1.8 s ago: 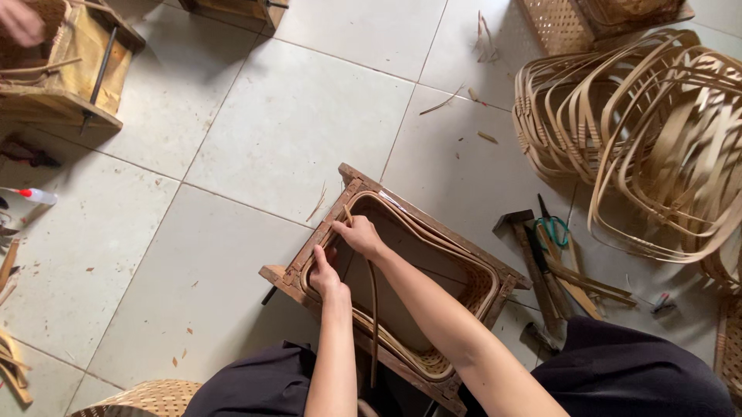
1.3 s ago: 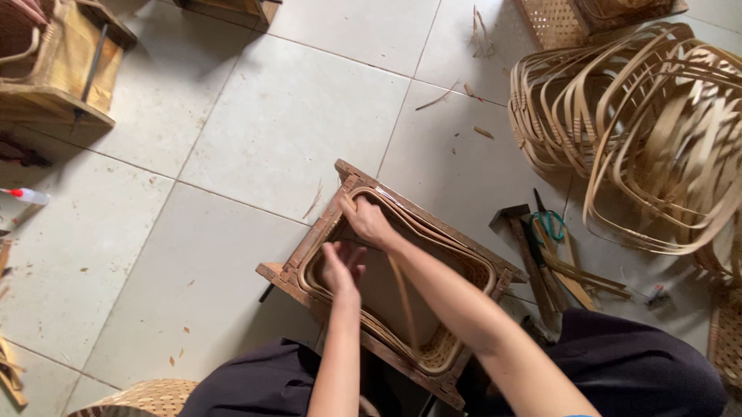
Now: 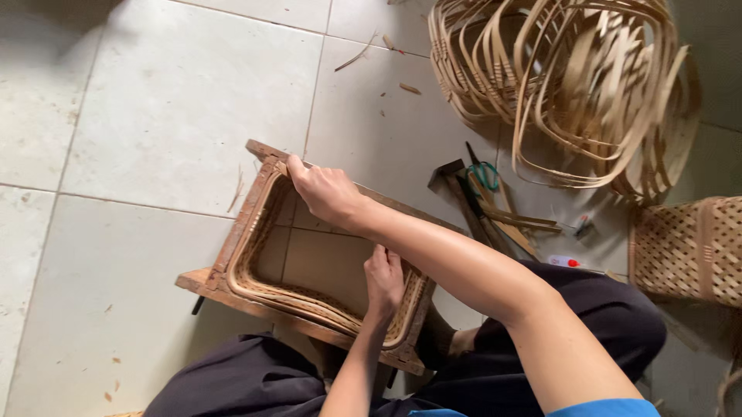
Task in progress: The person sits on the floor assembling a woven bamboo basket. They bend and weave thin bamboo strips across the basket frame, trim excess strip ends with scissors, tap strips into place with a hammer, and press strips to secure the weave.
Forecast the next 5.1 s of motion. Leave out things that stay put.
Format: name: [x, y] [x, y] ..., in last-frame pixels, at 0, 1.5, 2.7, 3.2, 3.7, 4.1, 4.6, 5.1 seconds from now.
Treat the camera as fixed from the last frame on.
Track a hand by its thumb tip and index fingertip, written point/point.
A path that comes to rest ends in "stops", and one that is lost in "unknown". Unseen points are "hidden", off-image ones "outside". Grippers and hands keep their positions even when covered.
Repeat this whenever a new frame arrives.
long bamboo strip: hidden [353, 229] [354, 209] [352, 209] [364, 214] [360, 212] [370, 215] [367, 215]
left hand: [394, 242]/[393, 237] [401, 232]/[405, 236] [392, 238]/[386, 236] [348, 203]/[346, 214] [348, 206]/[349, 211] [351, 205]/[350, 210] [346, 208]/[347, 209] [368, 248]/[371, 253]
right hand: [310, 184]/[304, 172] [315, 200]/[311, 192] [374, 220]/[375, 194] [369, 244]/[381, 237] [370, 235]/[383, 242] [373, 217]/[378, 185] [386, 245]/[395, 245] [385, 232]/[396, 244]

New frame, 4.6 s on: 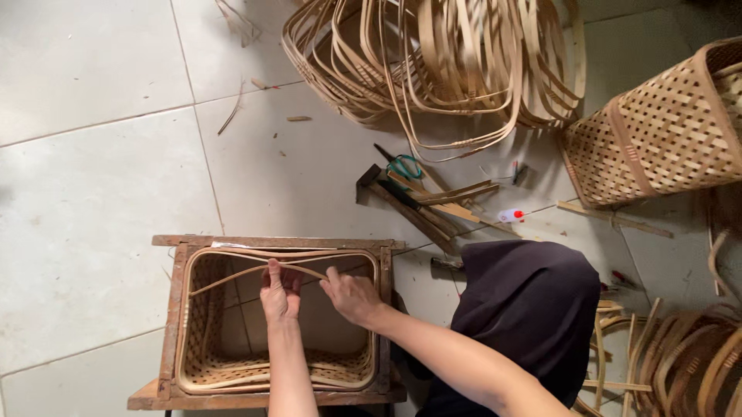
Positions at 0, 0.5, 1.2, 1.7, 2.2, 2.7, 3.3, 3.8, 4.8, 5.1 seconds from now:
rectangular wooden clamp frame: [278, 322] [278, 322] [278, 322] [278, 322] [278, 322] [278, 322] [278, 322] [278, 322] [278, 322] [282, 293]
unfinished woven bamboo basket: [278, 321] [278, 321] [278, 321] [278, 321] [278, 321] [278, 321] [278, 321] [278, 321] [278, 321] [282, 290]
long bamboo strip: hidden hidden hidden hidden [400, 177] [231, 317] [213, 351] [233, 325] [220, 317] [243, 255]
bunch of cut bamboo strips: [458, 195] [458, 195] [458, 195] [458, 193] [423, 191] [429, 208] stops
left hand: [270, 258]/[274, 258] [313, 284]/[322, 284] [386, 336]/[378, 322] [389, 331]/[381, 317] [383, 344]/[376, 338] [366, 303]/[356, 287] [346, 306]/[343, 295] [332, 303]/[326, 294] [291, 277]/[294, 264] [272, 307]/[256, 294]
right hand: [317, 281]/[329, 275] [316, 265]/[334, 270] [419, 210]/[413, 206] [463, 186]/[467, 184] [414, 169]/[415, 159] [225, 257]/[231, 248] [188, 300]/[211, 286] [236, 296]/[221, 284] [309, 312]/[307, 299] [382, 378]/[350, 352]

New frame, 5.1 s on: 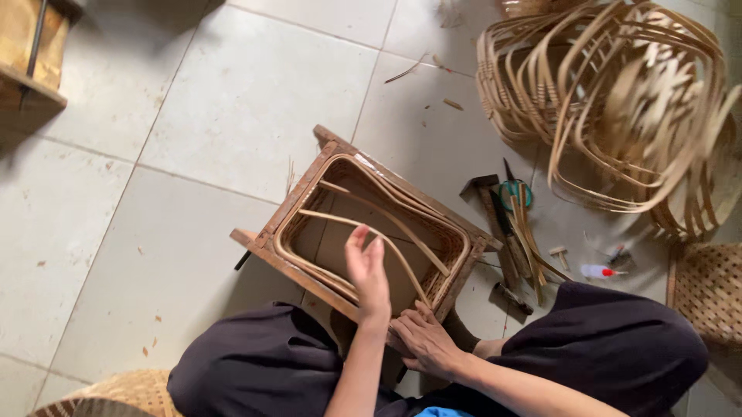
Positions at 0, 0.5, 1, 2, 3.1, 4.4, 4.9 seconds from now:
rectangular wooden clamp frame: [370, 240] [365, 195] [374, 193] [363, 230] [369, 228] [388, 210] [388, 210]
unfinished woven bamboo basket: [371, 237] [366, 193] [375, 191] [361, 231] [363, 231] [377, 225] [379, 222]
wooden-handled hammer: [494, 220] [494, 220] [494, 220] [507, 195] [495, 273] [504, 112] [504, 112]
left hand: [375, 242]/[363, 225] outside/[265, 381] unknown
right hand: [405, 361]/[391, 322] [436, 268]/[417, 249] [497, 236]/[488, 217] [490, 212]/[505, 203] [487, 313]/[491, 297] [440, 165]/[438, 161] [446, 171]/[443, 164]

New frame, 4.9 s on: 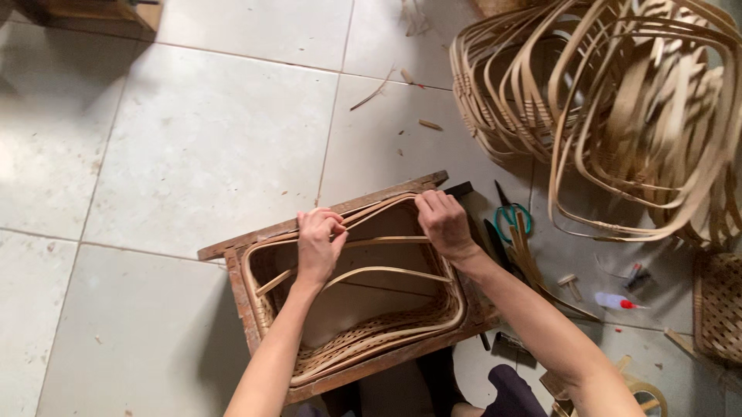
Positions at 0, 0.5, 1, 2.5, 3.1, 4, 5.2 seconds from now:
short thin bamboo strip: hidden hidden hidden [499, 317] [491, 311] [431, 284] [423, 284]
left hand: [345, 234]/[339, 234] [289, 249]/[276, 232] [356, 276]/[355, 265] [404, 351]/[403, 339] [403, 380]/[402, 346] [410, 376]/[400, 345] [361, 226]/[353, 215]
right hand: [426, 207]/[421, 201] [427, 214]/[426, 201] [433, 220]/[434, 204] [451, 344]/[458, 336] [445, 275]/[435, 276] [403, 218]/[402, 228] [393, 231]/[396, 232]

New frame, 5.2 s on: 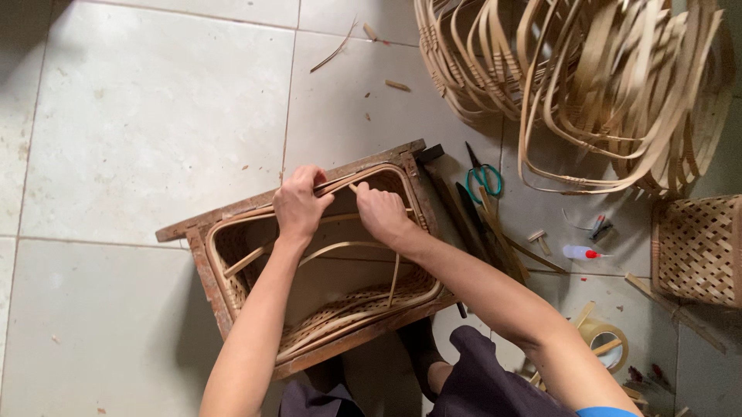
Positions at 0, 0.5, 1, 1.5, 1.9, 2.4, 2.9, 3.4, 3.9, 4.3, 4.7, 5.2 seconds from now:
short bamboo strip: hidden hidden [494, 209] [391, 233] [366, 251] [370, 245] [371, 249] [367, 244] stops
left hand: [330, 193]/[321, 181] [353, 305]/[342, 279] [359, 349]/[346, 315] [361, 346]/[350, 322] [364, 347]/[350, 323] [314, 204]/[309, 191] [313, 205]/[304, 196] [301, 207]/[298, 197] [294, 205]/[290, 197] [294, 205]/[292, 197] [291, 204]/[289, 200] [294, 221]/[292, 207]
right hand: [364, 196]/[367, 198] [423, 182]/[418, 176] [477, 188]/[484, 180] [384, 168]/[372, 174] [351, 194]/[350, 202] [345, 202]/[351, 200] [348, 210]/[351, 207] [323, 206]/[317, 173] [311, 202]/[303, 171] [309, 202]/[305, 175] [303, 199]/[305, 176] [486, 212]/[493, 205]

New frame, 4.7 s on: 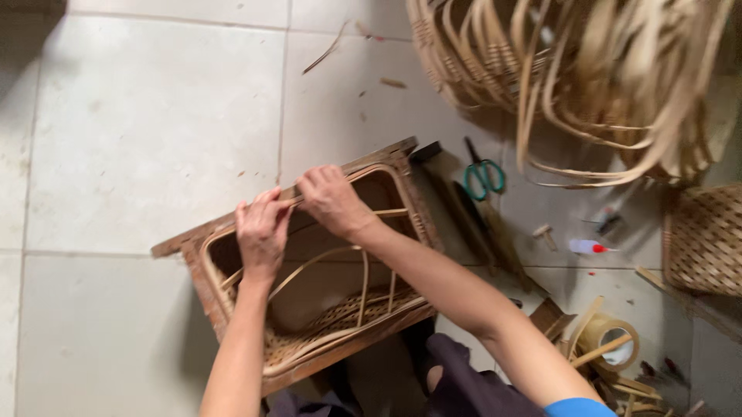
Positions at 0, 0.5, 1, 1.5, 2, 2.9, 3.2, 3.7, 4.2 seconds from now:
short bamboo strip: hidden [510, 239] [506, 214] [347, 252] [345, 255] [350, 255] [346, 261] stops
short bamboo strip: hidden hidden hidden [512, 259] [512, 259] [512, 259] [512, 259] [523, 249] [391, 240]
left hand: [288, 208]/[285, 204] [291, 226]/[288, 212] [352, 351]/[333, 325] [356, 345]/[337, 327] [357, 349]/[334, 336] [295, 201]/[293, 196] [288, 210]/[291, 198] [247, 230]/[247, 220] [257, 221]/[255, 214]
right hand: [300, 203]/[300, 179] [489, 207]/[496, 199] [483, 181]/[481, 168] [318, 187]/[318, 201] [314, 198]/[317, 209] [323, 217]/[325, 214] [313, 217]/[313, 208] [494, 204]/[497, 197] [386, 155]/[363, 155]

